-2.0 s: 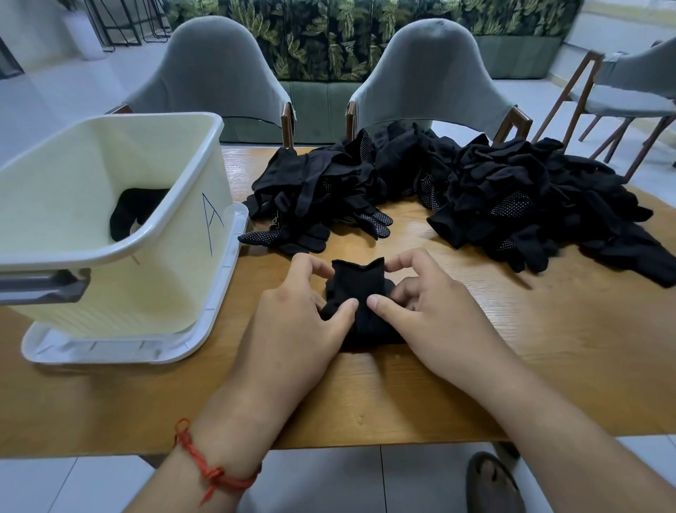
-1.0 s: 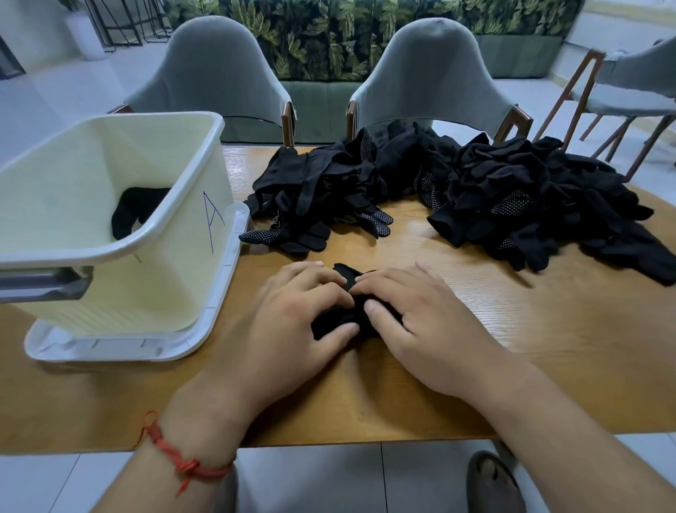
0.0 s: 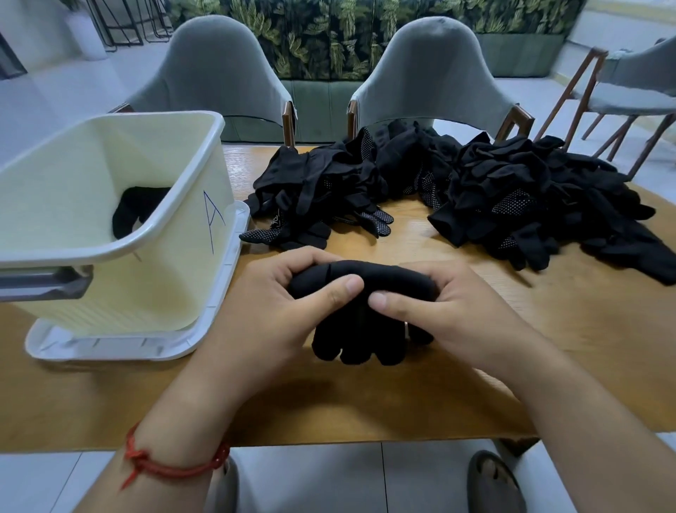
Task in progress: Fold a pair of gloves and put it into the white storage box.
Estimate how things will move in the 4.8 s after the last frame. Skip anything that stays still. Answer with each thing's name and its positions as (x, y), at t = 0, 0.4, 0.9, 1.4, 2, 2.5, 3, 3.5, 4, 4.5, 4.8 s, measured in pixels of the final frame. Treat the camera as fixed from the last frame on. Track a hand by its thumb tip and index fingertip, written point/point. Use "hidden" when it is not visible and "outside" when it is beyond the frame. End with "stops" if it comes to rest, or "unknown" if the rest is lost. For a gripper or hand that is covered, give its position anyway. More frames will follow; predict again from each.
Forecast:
pair of black gloves: (361, 307) (360, 301) (360, 293) (367, 292) (354, 277) (253, 219) outside (116, 216) (123, 218) (127, 210) (127, 210)
left hand: (353, 284)/(355, 277) (319, 245)/(352, 270) (333, 275)/(353, 271) (334, 296)/(353, 254) (313, 269)/(321, 237) (249, 219)/(220, 202) outside outside outside outside outside/(13, 157)
right hand: (378, 295)/(366, 295) (384, 288)/(366, 276) (383, 290)/(369, 263) (404, 281)/(403, 267) (376, 283)/(398, 264) (310, 234)/(306, 186) (28, 154)/(12, 138) (132, 221)/(141, 204) (143, 209)/(139, 213) (139, 171)/(124, 191) (190, 84)/(161, 103)

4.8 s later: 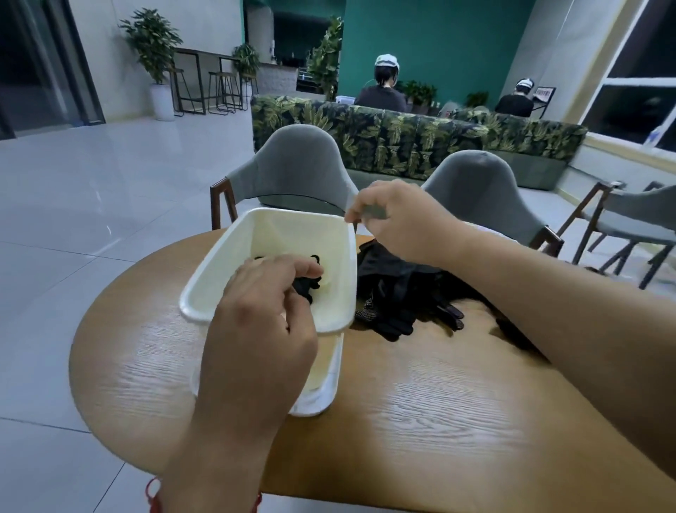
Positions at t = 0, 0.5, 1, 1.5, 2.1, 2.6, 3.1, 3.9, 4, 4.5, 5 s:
plain black glove: hidden (396, 275) (425, 306) (462, 365) (471, 393) (482, 391) (541, 404) stops
black glove with white grip dots: hidden hidden hidden hidden hidden hidden hidden hidden (432, 267) (417, 237) (396, 275)
left hand: (284, 295)/(318, 270) (419, 345)/(457, 333) (405, 355)/(435, 344) (426, 383)/(460, 351) (421, 343)/(409, 327) (427, 339)/(431, 320) (385, 282)/(381, 272) (442, 294)/(427, 272) (445, 282)/(424, 274) (409, 224)/(408, 225) (479, 273)/(488, 266)
right hand: (371, 215)/(347, 223) (431, 286)/(403, 265) (456, 339)/(439, 318) (478, 357)/(490, 360) (485, 350)/(484, 334) (467, 369)/(457, 363) (477, 371)/(461, 358) (475, 380)/(462, 361) (476, 379)/(462, 361) (476, 378)/(461, 359) (507, 362)/(490, 350)

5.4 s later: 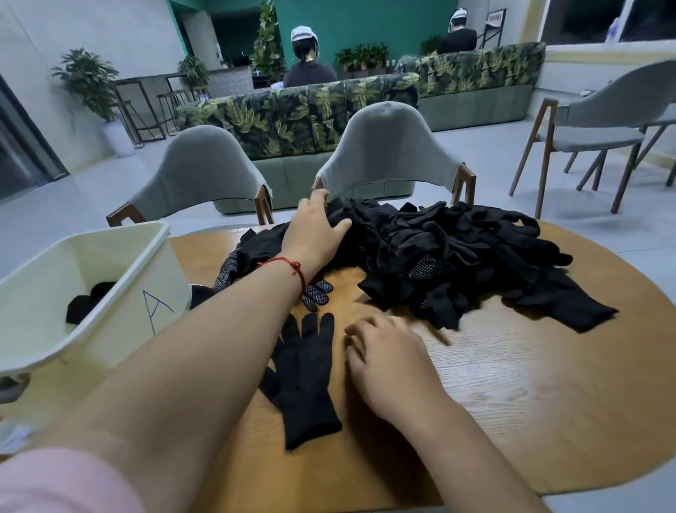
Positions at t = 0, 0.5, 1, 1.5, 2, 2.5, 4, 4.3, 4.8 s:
plain black glove: (340, 220) (311, 215) (304, 278) (362, 292) (282, 329) (287, 367) (285, 384) (281, 387) (289, 390)
left hand: (352, 219)/(327, 197) (297, 218)/(315, 206) (291, 254)/(309, 255) (303, 302)/(283, 286) (273, 295)/(318, 301) (243, 304)/(243, 278) (284, 407)/(282, 377) (282, 415)/(274, 361) (249, 380)/(254, 366)
right hand: (348, 338)/(346, 325) (347, 337)/(344, 325) (327, 299)/(320, 269) (351, 294)/(367, 260) (319, 358)/(292, 361) (330, 397)/(307, 409) (286, 387)/(275, 380) (281, 382)/(268, 351) (314, 343)/(306, 332)

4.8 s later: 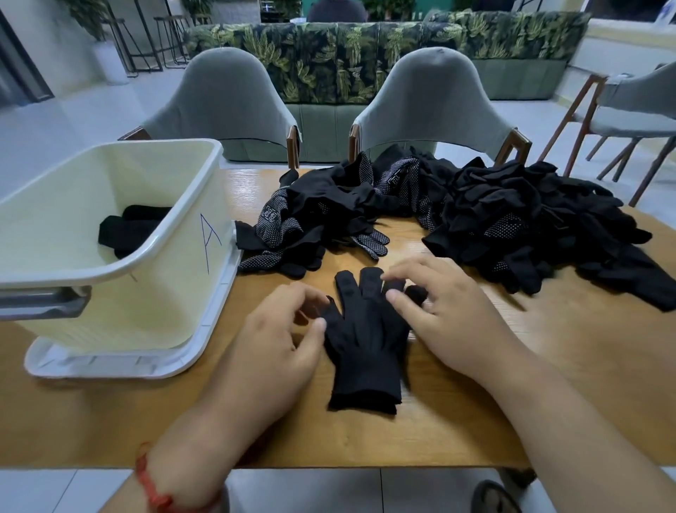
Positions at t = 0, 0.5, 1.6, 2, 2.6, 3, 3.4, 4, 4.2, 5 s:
plain black glove: (365, 338) (365, 340) (378, 338) (378, 339) (378, 346) (378, 346) (378, 347) (374, 350) (376, 346) (366, 339)
left hand: (323, 323)/(332, 309) (343, 369)/(347, 337) (384, 381)/(371, 342) (383, 382)/(370, 344) (384, 381)/(369, 344) (384, 379)/(369, 342) (384, 379)/(369, 342) (384, 381)/(369, 344) (365, 351)/(361, 331) (335, 382)/(365, 353)
right hand: (392, 292)/(382, 280) (371, 391)/(365, 381) (419, 295)/(408, 288) (421, 286)/(422, 295) (376, 298)/(368, 289) (377, 298)/(370, 284) (379, 298)/(370, 282) (365, 304)/(357, 271) (381, 284)/(372, 255) (379, 401)/(381, 391)

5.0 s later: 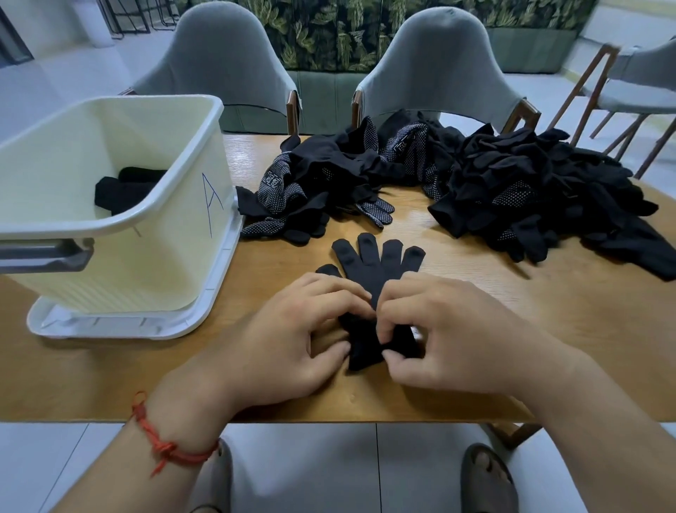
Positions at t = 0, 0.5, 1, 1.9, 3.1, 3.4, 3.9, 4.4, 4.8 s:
plain black glove: hidden (377, 288) (374, 295) (368, 301) (371, 300) (374, 298) (371, 294) (364, 284) (356, 280)
plain black glove: (374, 301) (377, 282) (374, 289) (366, 297) (371, 297) (372, 295) (369, 291) (364, 281) (356, 277)
left hand: (342, 343)/(372, 314) (362, 303)/(368, 290) (369, 294)/(348, 256) (329, 299)/(351, 274) (321, 241)/(358, 269) (329, 259)/(350, 277) (349, 276)/(367, 272) (336, 288)/(356, 251) (304, 302)/(345, 281)
right hand: (386, 360)/(388, 351) (384, 310)/(384, 270) (382, 296)/(388, 254) (389, 298)/(362, 295) (384, 284)/(383, 289) (385, 281)/(383, 286) (378, 284)/(377, 275) (390, 281)/(383, 253) (411, 264)/(389, 262)

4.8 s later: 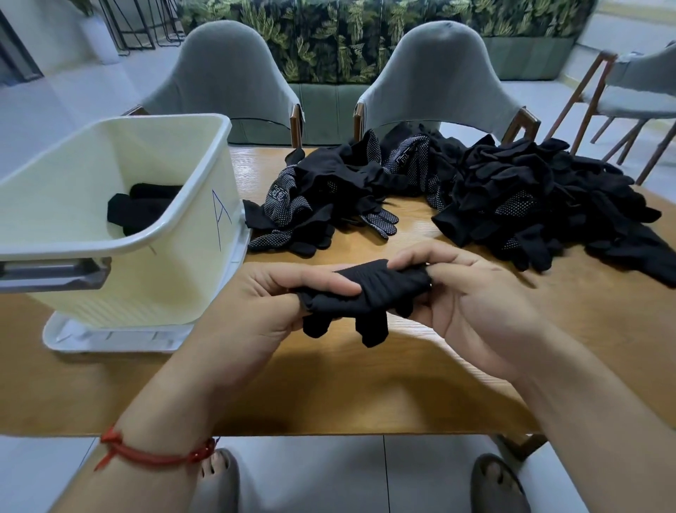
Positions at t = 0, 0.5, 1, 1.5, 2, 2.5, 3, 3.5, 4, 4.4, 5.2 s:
plain black glove: (364, 294) (318, 248) (19, 166) (84, 204) (144, 224) (134, 225) stops
plain black glove: (364, 291) (315, 246) (20, 165) (85, 201) (142, 224) (134, 224) stops
black glove with white grip dots: hidden hidden hidden hidden hidden hidden hidden (329, 173) (338, 195) (361, 265) (359, 293)
left hand: (313, 316)/(354, 295) (240, 201)/(278, 221) (43, 182)/outside outside outside outside (57, 193)/(86, 151) (253, 240)/(295, 206) (297, 257)/(316, 228) (362, 285)/(332, 213) (330, 283)/(328, 275)
right hand: (417, 276)/(396, 275) (356, 252)/(363, 219) (69, 198)/(65, 159) (88, 191)/(103, 182) (150, 230)/(149, 213) (151, 203)/(147, 203) (239, 121)/(231, 128) (364, 195)/(340, 182) (375, 211)/(377, 197) (386, 243)/(390, 215) (414, 272)/(387, 262)

